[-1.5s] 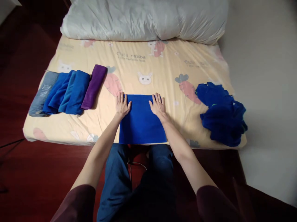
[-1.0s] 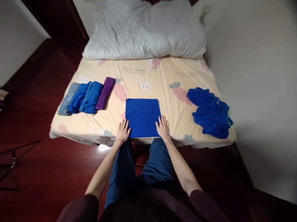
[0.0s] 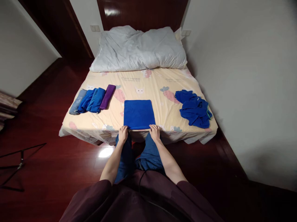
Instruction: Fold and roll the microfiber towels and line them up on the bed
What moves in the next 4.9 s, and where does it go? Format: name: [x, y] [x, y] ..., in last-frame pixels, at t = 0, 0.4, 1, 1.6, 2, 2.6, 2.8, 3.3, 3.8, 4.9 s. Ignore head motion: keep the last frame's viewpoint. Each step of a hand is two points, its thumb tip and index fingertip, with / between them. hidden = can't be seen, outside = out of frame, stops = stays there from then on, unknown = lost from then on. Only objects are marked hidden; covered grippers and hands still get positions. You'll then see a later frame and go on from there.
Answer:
left hand: [127, 130]/[129, 127] [124, 130]/[128, 127] [123, 131]/[127, 128] [123, 126]/[123, 125] [123, 124]/[124, 124] [123, 123]/[124, 124] [123, 123]/[124, 125] [124, 123]/[124, 124] [125, 127]/[122, 124] [125, 127]/[126, 120]
right hand: [151, 129]/[148, 125] [154, 128]/[150, 126] [154, 130]/[149, 126] [154, 125]/[153, 124] [154, 125]/[153, 125] [155, 125]/[154, 125] [155, 125]/[154, 125] [155, 125]/[154, 125] [154, 126]/[154, 123] [153, 128]/[151, 122]

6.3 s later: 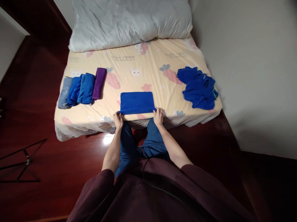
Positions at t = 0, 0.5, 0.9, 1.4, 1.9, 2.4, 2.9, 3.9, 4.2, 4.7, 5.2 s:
left hand: [120, 114]/[119, 112] [120, 113]/[120, 112] [120, 113]/[121, 112] [120, 113]/[121, 112] [128, 116]/[127, 109] [125, 117]/[126, 108] [121, 116]/[123, 109] [120, 114]/[123, 111] [120, 114]/[122, 110] [121, 113]/[122, 111] [124, 115]/[124, 108]

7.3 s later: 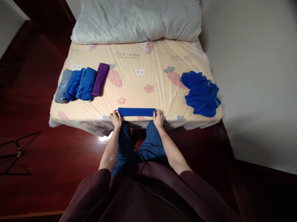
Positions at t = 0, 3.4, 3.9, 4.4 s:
blue microfiber towel: [137, 112] [96, 98] [81, 95] [78, 93]
left hand: [118, 112]/[118, 110] [80, 94]/[80, 91] [55, 90]/[55, 86] [56, 83]/[42, 75]

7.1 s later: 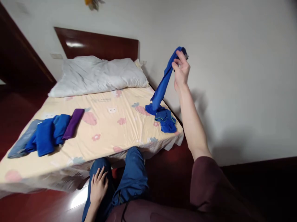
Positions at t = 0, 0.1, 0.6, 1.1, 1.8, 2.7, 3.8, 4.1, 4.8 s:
blue microfiber towel: [164, 78] [164, 70] [129, 139] [142, 136] [111, 161] [110, 198] [114, 185] [110, 180] [114, 172]
left hand: [106, 178]/[108, 173] [104, 178]/[107, 173] [123, 150]/[123, 140] [110, 158]/[117, 152] [52, 161]/[63, 153] outside outside [4, 210]/[8, 204] [15, 198]/[20, 195]

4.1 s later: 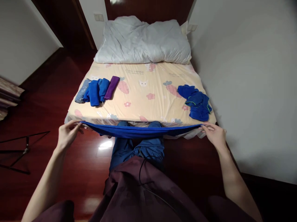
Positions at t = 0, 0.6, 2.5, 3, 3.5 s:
blue microfiber towel: [143, 131] [146, 128] [146, 108] [145, 109] [145, 106]
left hand: [83, 123]/[83, 122] [86, 120]/[87, 121] [118, 101]/[119, 100] [119, 96]/[119, 96] [122, 91]/[120, 89]
right hand: [201, 125]/[201, 125] [207, 129]/[207, 129] [177, 101]/[177, 100] [175, 97]/[176, 97] [174, 95]/[175, 94]

